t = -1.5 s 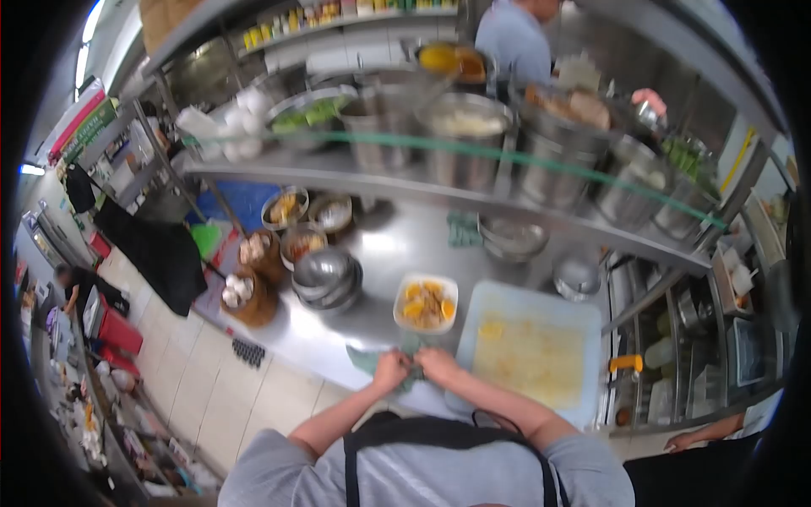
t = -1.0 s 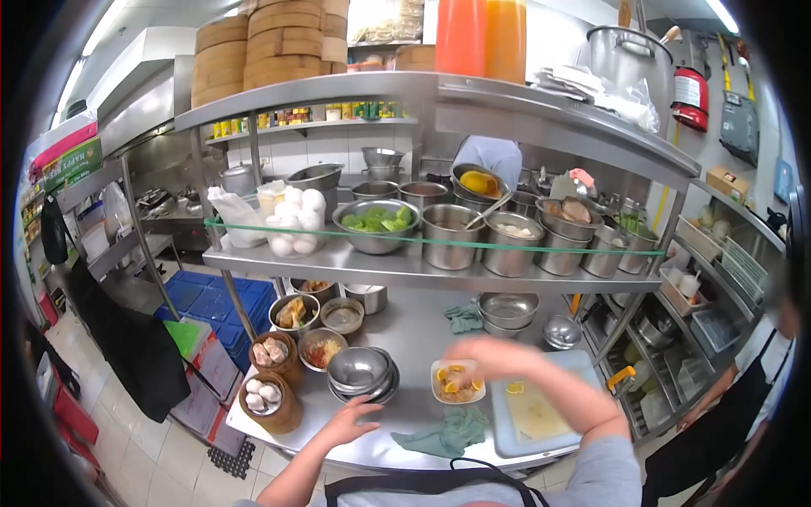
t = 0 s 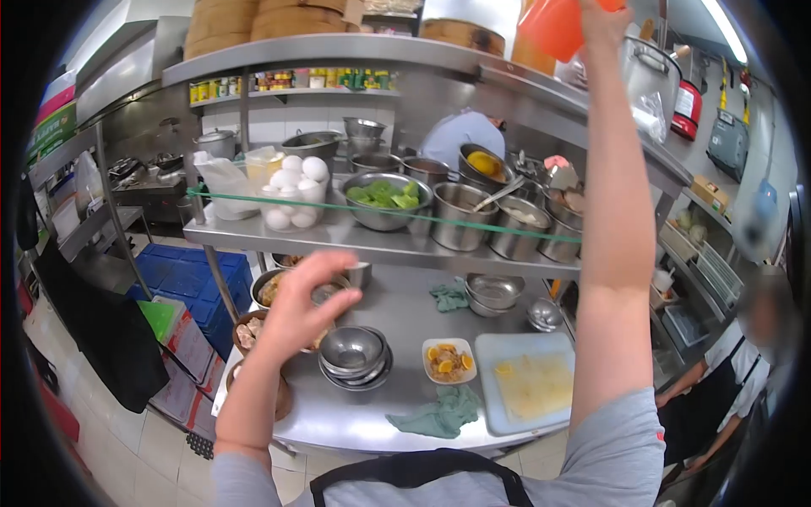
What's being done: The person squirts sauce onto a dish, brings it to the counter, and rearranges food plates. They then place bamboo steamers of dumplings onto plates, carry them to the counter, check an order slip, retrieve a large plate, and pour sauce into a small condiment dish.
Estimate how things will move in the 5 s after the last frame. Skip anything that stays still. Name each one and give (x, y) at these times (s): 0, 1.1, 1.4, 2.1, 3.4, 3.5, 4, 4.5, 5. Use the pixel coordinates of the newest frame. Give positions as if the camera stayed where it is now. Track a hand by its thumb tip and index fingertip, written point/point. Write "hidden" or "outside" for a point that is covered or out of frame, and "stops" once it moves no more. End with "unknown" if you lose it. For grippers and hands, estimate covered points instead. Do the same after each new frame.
orange sauce squeeze bottle: (565, 18) (525, 371) (507, 366) (494, 353) (514, 357) (512, 360) (499, 354) stops
left hand: (356, 293)/(355, 259) (528, 361)/(492, 340) (496, 352)/(467, 355) (475, 345)/(456, 354) (494, 348)/(477, 360) (491, 351)/(473, 363) (480, 346)/(463, 354) unknown
right hand: outside (525, 376)/(529, 343) (506, 370)/(500, 341) (493, 356)/(481, 334) (515, 357)/(502, 336) (512, 359)/(498, 340) unknown

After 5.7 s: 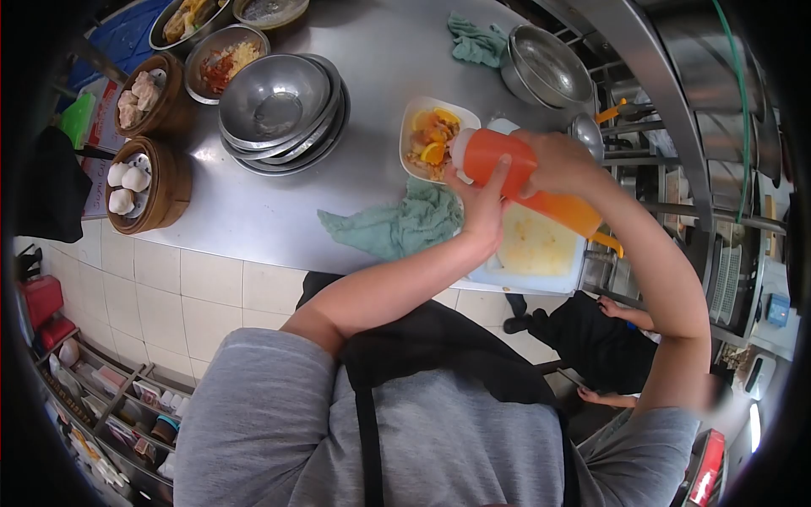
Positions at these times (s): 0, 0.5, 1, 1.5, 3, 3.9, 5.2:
orange sauce squeeze bottle: (526, 179) (537, 171) (539, 182) (536, 179) (531, 187) (531, 190) (387, 182)
left hand: (501, 157)/(472, 150) (522, 145)/(480, 143) (528, 158)/(482, 151) (523, 156)/(479, 151) (514, 156)/(482, 155) (515, 159)/(477, 158) (415, 200)/(372, 133)
right hand: (533, 192)/(520, 140) (544, 181)/(535, 129) (543, 196)/(540, 141) (542, 189)/(534, 141) (537, 198)/(542, 166) (536, 199)/(541, 167) (449, 218)/(477, 169)

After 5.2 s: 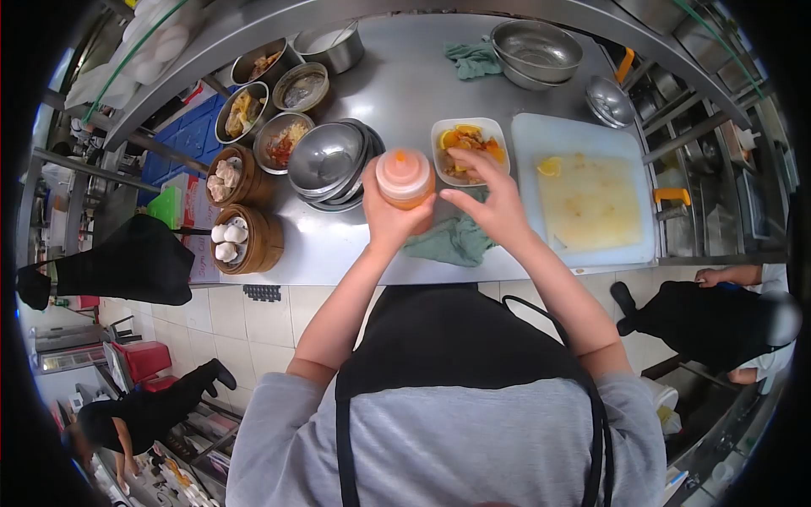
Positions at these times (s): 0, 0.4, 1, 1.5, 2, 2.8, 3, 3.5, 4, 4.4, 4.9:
orange sauce squeeze bottle: (405, 185) (403, 189) (403, 191) (415, 192) (430, 191) (525, 187) (543, 168) (535, 149) (540, 150) (541, 152) (545, 156)
left hand: (433, 193)/(383, 155) (430, 198)/(384, 158) (432, 202)/(383, 160) (441, 199)/(383, 152) (444, 197)/(386, 149) (524, 158)/(480, 116) (518, 144)/(479, 127) (496, 134)/(483, 144) (499, 133)/(489, 146) (500, 133)/(489, 143) (503, 136)/(494, 148)
right hand: (448, 193)/(457, 150) (419, 184)/(413, 154) (413, 184)/(421, 160) (715, 167)/(705, 150) (707, 178)/(713, 165) (534, 226)/(539, 177) (560, 199)/(564, 153) (553, 163)/(554, 128) stops

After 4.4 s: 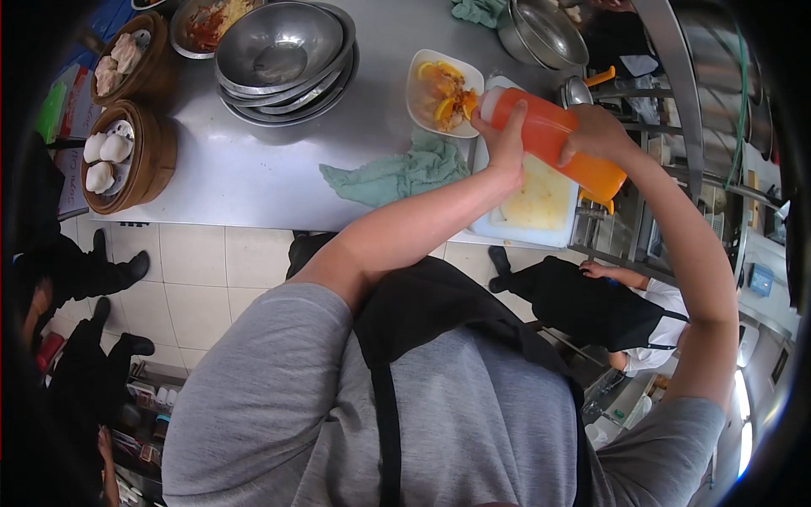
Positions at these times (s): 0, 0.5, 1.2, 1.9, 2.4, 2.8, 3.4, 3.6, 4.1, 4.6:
orange sauce squeeze bottle: (551, 139) (551, 144) (545, 127) (557, 141) (567, 149) (672, 199) hidden hidden hidden hidden
white square dish of food with orange slices: (445, 94) (445, 94) (445, 94) (445, 94) (445, 94) (445, 94) (445, 94) (445, 94) (445, 94) (459, 109)
left hand: (522, 102)/(485, 99) (520, 106)/(486, 106) (508, 93)/(478, 91) (535, 101)/(497, 93) (592, 169)/(571, 98) (679, 223)/(698, 135) unknown
right hand: (569, 159)/(573, 127) (570, 162)/(571, 128) (568, 146)/(567, 107) (575, 167)/(577, 134) (530, 174)/(555, 154) (584, 220)/(606, 172) (564, 173)/(573, 154) (508, 169)/(510, 160) (487, 139)/(488, 131) (483, 129)/(473, 121)

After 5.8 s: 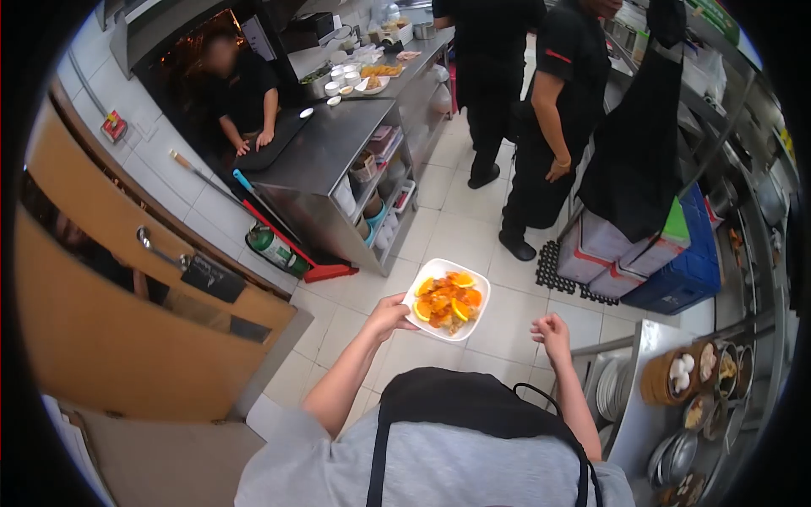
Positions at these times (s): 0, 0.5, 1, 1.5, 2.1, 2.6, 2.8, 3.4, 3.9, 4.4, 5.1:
white square dish of food with orange slices: (446, 299) (374, 171) (308, 142) (298, 137) stops
white square dish of fried rolls: (371, 85) (371, 85) (371, 85) (371, 85) (359, 90) (331, 112) stops
long white plate of golden fried pieces: (381, 71) (381, 71) (381, 71) (381, 71) (381, 71) (381, 71) (385, 70) (386, 75) (369, 111) (344, 128) (345, 124)
pink cloth: (408, 55) (408, 55) (408, 55) (408, 55) (408, 55) (408, 55) (408, 55) (408, 55) (408, 55) (408, 55) (368, 108)
left hand: (409, 309)/(419, 295) (354, 183)/(356, 179) (306, 150)/(304, 151) (315, 131)/(316, 136) (363, 91)/(358, 95) (338, 112)/(332, 120) (351, 102)/(349, 106) (381, 81)/(381, 84) (366, 114)/(365, 116) (338, 134)/(337, 137) (342, 104)/(341, 110)
right hand: (540, 318)/(539, 322) (529, 205)/(530, 205) (435, 85)/(440, 83) (408, 54)/(408, 55) (394, 66)/(392, 68) (394, 66)/(392, 67) (393, 66)/(391, 67) (394, 70)/(392, 71) (373, 107)/(370, 110) (353, 92)/(350, 95) (369, 99)/(369, 95)

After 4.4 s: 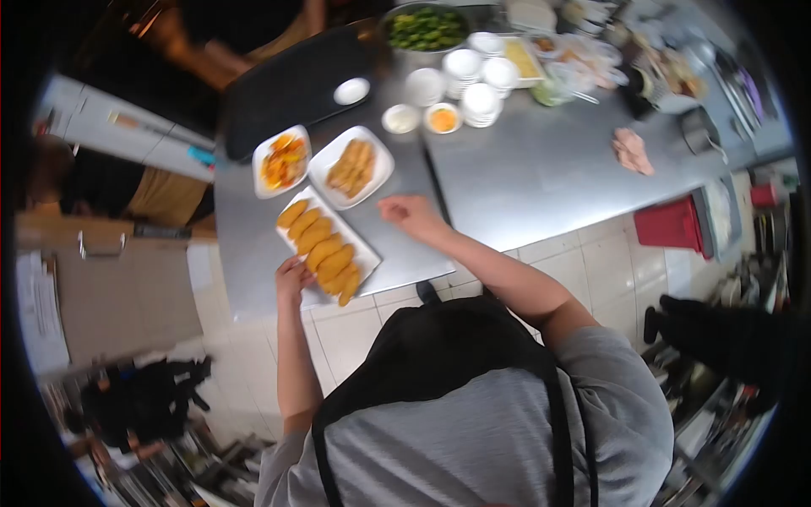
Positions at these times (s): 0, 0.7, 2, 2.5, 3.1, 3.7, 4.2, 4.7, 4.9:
pink cloth: (632, 151) (438, 192) (659, 160) (659, 160) (659, 160) hidden hidden hidden hidden
left hand: (303, 259)/(303, 253) (310, 261)/(308, 259) (426, 351)/(423, 338) (436, 382)/(426, 384) (413, 432)/(413, 435) (445, 457)/(447, 457) (367, 490)/(372, 487) outside outside
right hand: (387, 208)/(383, 199) (449, 186)/(455, 180) (664, 181)/(661, 177) (690, 183)/(687, 182) (383, 201)/(384, 196) (301, 312)/(286, 304) (227, 445)/(222, 445) (201, 451)/(198, 449) (223, 483)/(222, 481)

